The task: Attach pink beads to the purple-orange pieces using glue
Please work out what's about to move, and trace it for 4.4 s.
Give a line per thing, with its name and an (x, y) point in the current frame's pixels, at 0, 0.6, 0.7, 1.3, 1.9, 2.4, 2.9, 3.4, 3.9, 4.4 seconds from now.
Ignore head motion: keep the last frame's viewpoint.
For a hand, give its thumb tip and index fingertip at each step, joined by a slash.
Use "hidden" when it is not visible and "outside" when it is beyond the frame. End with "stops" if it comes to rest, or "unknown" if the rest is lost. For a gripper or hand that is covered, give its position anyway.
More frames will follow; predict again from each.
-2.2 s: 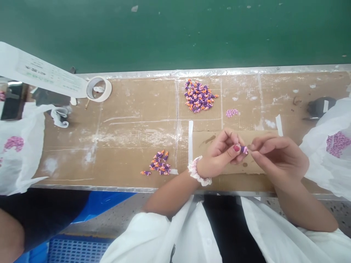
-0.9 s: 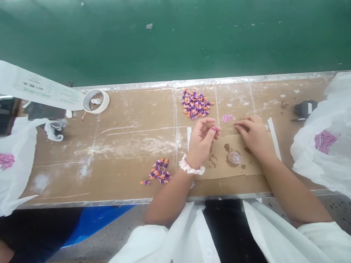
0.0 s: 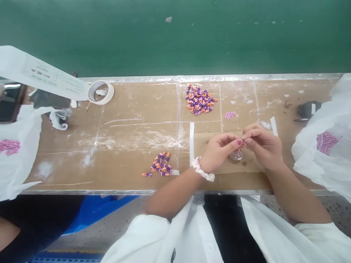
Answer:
pink bead: (242, 140) hidden hidden hidden hidden hidden hidden hidden (254, 161) (255, 162)
left hand: (243, 141)/(242, 145) (244, 141)/(242, 145) (243, 140)/(241, 143) (228, 128)/(225, 132) (226, 126)/(224, 131) (226, 125)/(224, 130) (226, 126)/(224, 131) (226, 126)/(224, 131) (251, 160)/(255, 162) (253, 164)/(253, 170)
right hand: (244, 140)/(243, 141) (244, 140)/(238, 141) (244, 139)/(239, 140) (257, 148)/(253, 147) (249, 159)/(247, 162) (244, 157)/(246, 164) (245, 158)/(247, 164) (244, 157)/(248, 165) (256, 160)/(257, 169) (254, 161)/(255, 168)

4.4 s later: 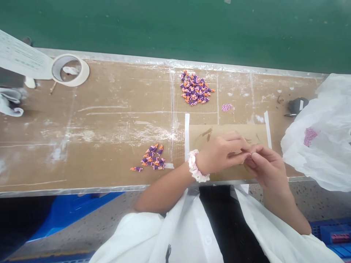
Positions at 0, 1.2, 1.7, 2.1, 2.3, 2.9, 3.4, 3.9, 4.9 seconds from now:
left hand: (251, 156)/(250, 161) (254, 150)/(248, 154) (253, 152)/(250, 154) (248, 149)/(243, 153) (248, 148)/(242, 151) (248, 146)/(242, 150) (240, 136)/(235, 141) (239, 138)/(237, 141) (182, 130)/(181, 135)
right hand: (251, 153)/(251, 159) (250, 152)/(252, 153) (253, 150)/(254, 153) (248, 150)/(251, 152) (248, 151)/(259, 148) (246, 148)/(256, 140) (238, 140)/(244, 124) (240, 141)/(242, 126) (247, 133)/(252, 123)

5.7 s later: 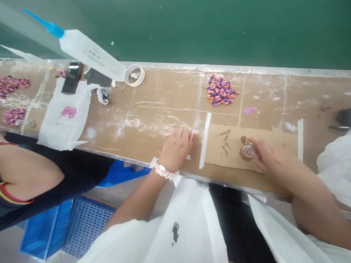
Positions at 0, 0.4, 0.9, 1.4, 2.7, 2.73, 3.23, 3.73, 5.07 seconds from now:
purple-orange piece: hidden (238, 123) (242, 122) (251, 135) (251, 136) (252, 136) (235, 105) (230, 103) (230, 103)
left hand: (191, 137)/(189, 144) (251, 123)/(240, 130) (249, 124)/(242, 131) (262, 136)/(252, 144) (266, 140)/(252, 146) (266, 139)/(252, 146) (239, 108)/(236, 106) (236, 114)/(226, 100) unknown
right hand: (257, 154)/(247, 143) (259, 154)/(247, 143) (266, 147)/(266, 138) (260, 148)/(266, 145) (260, 149)/(261, 145) (261, 150)/(261, 146) (270, 138)/(272, 140) (258, 119)/(254, 119) unknown

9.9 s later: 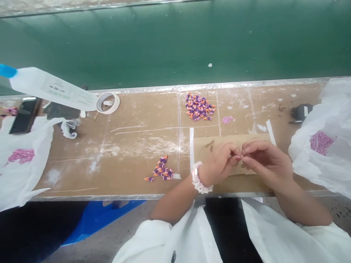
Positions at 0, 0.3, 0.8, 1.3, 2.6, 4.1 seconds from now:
left hand: (242, 158)/(238, 161) (239, 158)/(237, 160) (241, 160)/(237, 163) (242, 159)/(239, 160) (159, 163)/(159, 161) (239, 153)/(234, 160)
right hand: (244, 158)/(246, 156) (243, 158)/(241, 162) (243, 159)/(245, 165) (248, 160)/(252, 165) (250, 155)/(252, 157) (248, 162)/(251, 171)

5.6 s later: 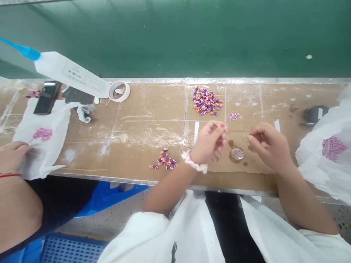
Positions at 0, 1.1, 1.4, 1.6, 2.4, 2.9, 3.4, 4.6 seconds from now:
pink bead: hidden hidden (240, 147) (241, 152) (244, 158) (244, 158) (242, 154) hidden
left hand: (227, 122)/(222, 129) (227, 134)/(224, 134) (240, 148)/(239, 149) (242, 152)/(240, 156) (242, 156)/(240, 162) (243, 157)/(240, 163) (221, 145)/(222, 151) (175, 163)/(176, 164)
right hand: (250, 137)/(252, 140) (240, 119)/(239, 123) (243, 144)/(243, 148) (244, 152)/(244, 157) (245, 158)/(246, 162) (245, 157)/(247, 163) (247, 157)/(248, 160) (242, 154)/(243, 157)

